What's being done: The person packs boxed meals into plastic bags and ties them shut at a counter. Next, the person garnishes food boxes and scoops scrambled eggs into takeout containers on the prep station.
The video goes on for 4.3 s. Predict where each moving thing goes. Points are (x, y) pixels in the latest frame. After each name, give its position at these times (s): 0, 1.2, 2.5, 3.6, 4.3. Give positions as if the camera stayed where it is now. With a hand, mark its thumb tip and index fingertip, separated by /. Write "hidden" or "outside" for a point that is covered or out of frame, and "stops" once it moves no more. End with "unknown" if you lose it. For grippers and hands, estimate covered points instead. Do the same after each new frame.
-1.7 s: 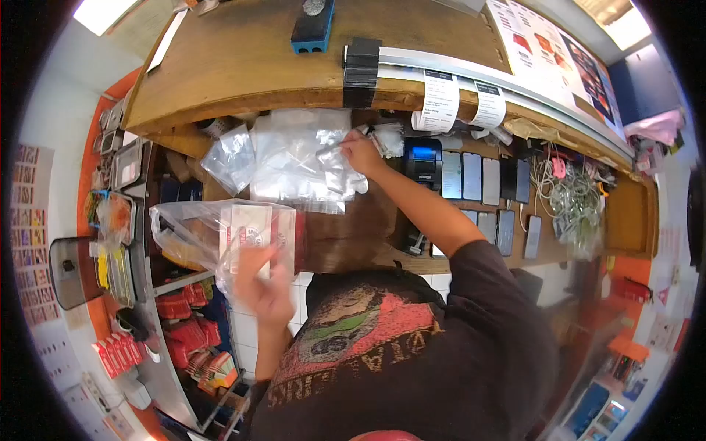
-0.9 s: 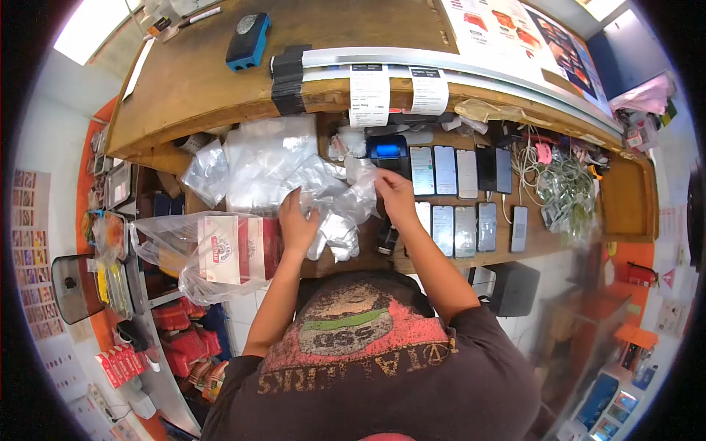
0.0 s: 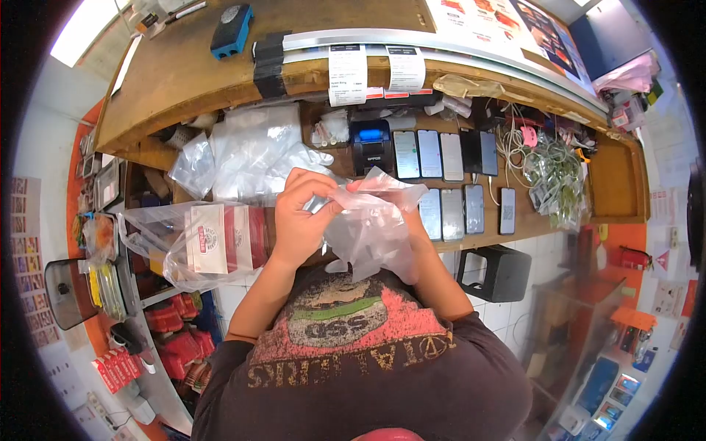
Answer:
bunch of clear disposable gloves: (372, 226) (375, 222) (411, 210) (411, 209) (355, 204)
left hand: (344, 202)/(335, 199) (310, 187)/(305, 170) (302, 182)/(302, 179) (319, 187)/(316, 186) (341, 194)/(344, 195)
right hand: (367, 204)/(358, 188) (378, 207)/(379, 195) (420, 199)/(423, 189) (420, 202)/(420, 194) (360, 207)/(362, 186)

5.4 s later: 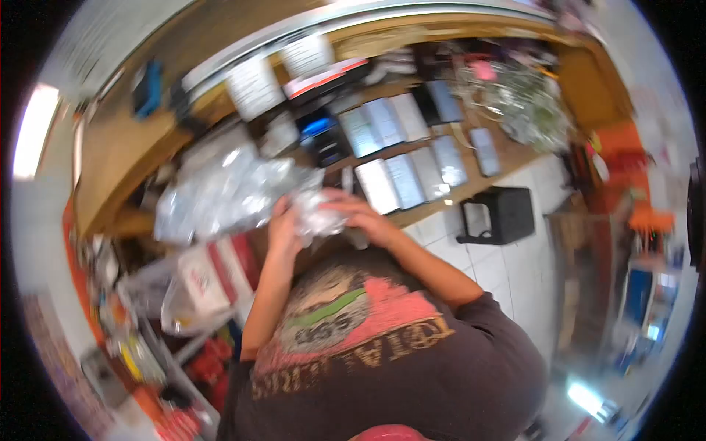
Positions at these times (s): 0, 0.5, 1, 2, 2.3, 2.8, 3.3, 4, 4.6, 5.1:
clear plastic bag with red and white meal boxes: (206, 281) (206, 281) (206, 281) (194, 287) (170, 316) (189, 293) (208, 273) stops
bunch of clear disposable gloves: (317, 213) (341, 220) (328, 236) (163, 291) hidden hidden hidden hidden hidden hidden
left hand: (297, 205)/(297, 193) (329, 212)/(332, 208) (196, 264)/(180, 248) (135, 343)/(127, 341) (132, 344)/(123, 343) (162, 325)/(131, 297) (197, 296)/(193, 282) (194, 291)/(191, 284) (191, 298)/(169, 269) (196, 289)/(186, 261)
right hand: (346, 224)/(322, 210) (348, 215)/(336, 195) (336, 235)/(325, 220) (164, 293)/(159, 286) (180, 319)/(188, 295) (231, 314)/(212, 249) (197, 295)/(193, 284) (193, 309)/(183, 268) (180, 287)/(175, 279) (169, 314)/(154, 297)

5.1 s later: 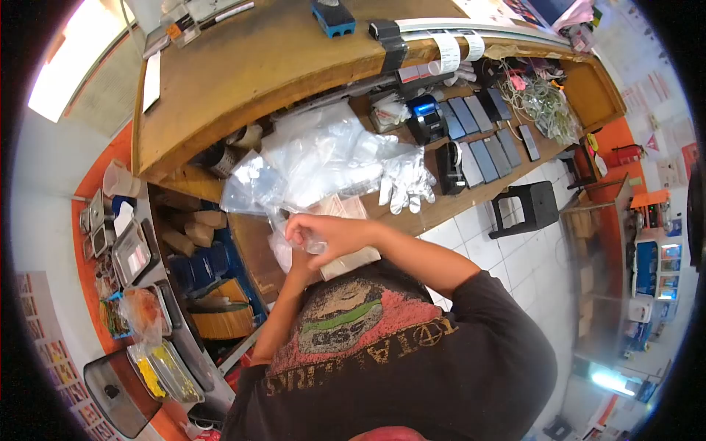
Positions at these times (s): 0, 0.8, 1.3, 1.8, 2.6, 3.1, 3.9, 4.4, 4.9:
clear plastic bag with red and white meal boxes: (328, 237) (324, 240) (349, 230) (339, 221) (327, 232) (328, 237) (329, 240) (329, 245) (327, 249)
left hand: (329, 243)/(311, 213) (325, 235)/(318, 219) (353, 218)/(345, 214) (355, 219)/(343, 217) (344, 230)/(339, 224) (349, 248)/(340, 246) (357, 247)/(355, 246) (359, 240)/(354, 240) (352, 234)/(350, 232)
right hand: (313, 266)/(291, 243) (406, 93)/(408, 95) (403, 141)/(397, 139) (336, 188)/(329, 188) (353, 229)/(333, 218) (344, 242)/(338, 234) (340, 230)/(338, 224) (353, 240)/(345, 230) (350, 242)/(344, 228)

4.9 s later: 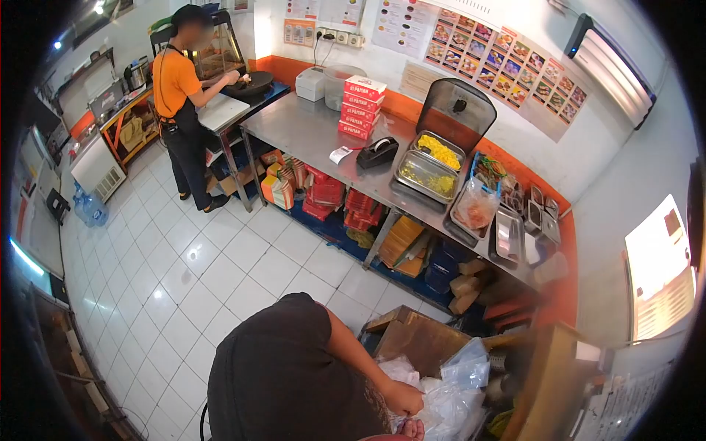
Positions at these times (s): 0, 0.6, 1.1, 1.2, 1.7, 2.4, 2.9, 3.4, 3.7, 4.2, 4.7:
clear plastic bag with red and white meal boxes: (399, 386) (400, 387) (392, 400) stops
printed order receipt with black header: hidden hidden hidden hidden hidden hidden outside outside outside outside (386, 430)
left hand: (403, 415)/(404, 415) (401, 416)/(403, 415) (404, 420)/(408, 418) (405, 417)/(410, 415) (398, 411)/(403, 411) (355, 412)/(357, 407) outside outside outside outside (383, 415)/(378, 417)
right hand: (415, 421)/(418, 419) (412, 418)/(417, 417) (408, 420)/(415, 418) (407, 421)/(413, 418) outside unknown

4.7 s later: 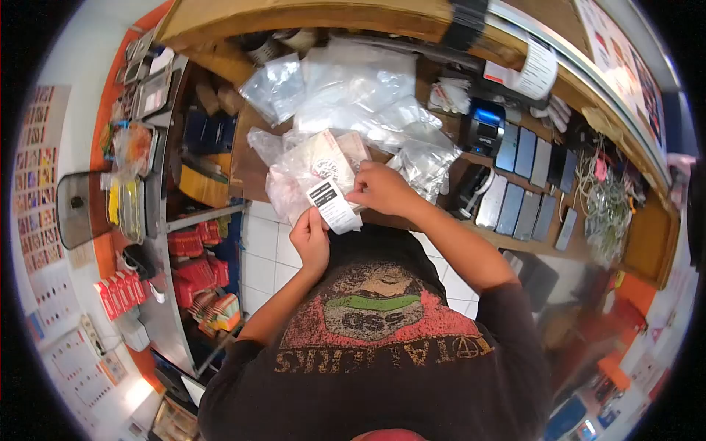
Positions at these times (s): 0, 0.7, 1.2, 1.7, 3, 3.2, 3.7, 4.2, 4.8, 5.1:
clear plastic bag with red and white meal boxes: (318, 176) (323, 180) (321, 178) (240, 37) outside stops
printed order receipt with black header: (333, 206) (331, 208) (334, 204) (271, 86) outside stops
small white order slip: (157, 293) (157, 293) (157, 293) (157, 293) (157, 293) (157, 293) (157, 293) (157, 293) (162, 298) (149, 322)
left hand: (317, 211)/(325, 213) (310, 210)/(289, 207) (302, 220)/(299, 204) (153, 129)/(170, 103) (204, 150)/(205, 141) (207, 250)/(208, 245) (189, 271)/(189, 265) (171, 298)/(170, 295) (165, 300)/(166, 302) (150, 320)/(151, 318)
right hand: (350, 199)/(362, 194) (368, 168)/(378, 157) (361, 182)/(361, 167) (342, 58)/(341, 38) (337, 113)/(336, 101) (328, 178)/(328, 173) (177, 205)/(174, 201) (163, 249)/(163, 249) (124, 247)/(124, 248) (106, 269)/(111, 269)

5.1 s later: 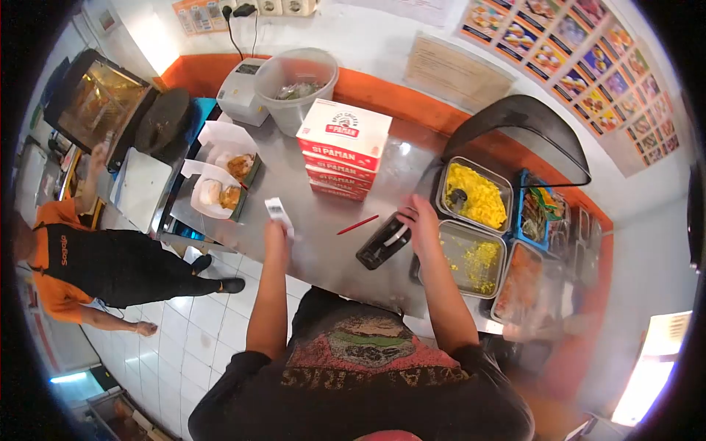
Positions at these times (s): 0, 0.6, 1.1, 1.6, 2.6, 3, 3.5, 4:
stack of red and white chicken meal boxes: (342, 149) (350, 149) (342, 199) (410, 413) outside stops
left hand: (282, 220)/(285, 221) (313, 146)/(329, 155) (297, 175)/(299, 172) (398, 365)/(402, 354) (461, 434)/(456, 431) (455, 420)/(451, 418) outside outside
right hand: (418, 197)/(408, 196) (372, 157)/(362, 158) (377, 205)/(361, 198) (442, 434)/(432, 410) outside outside outside outside

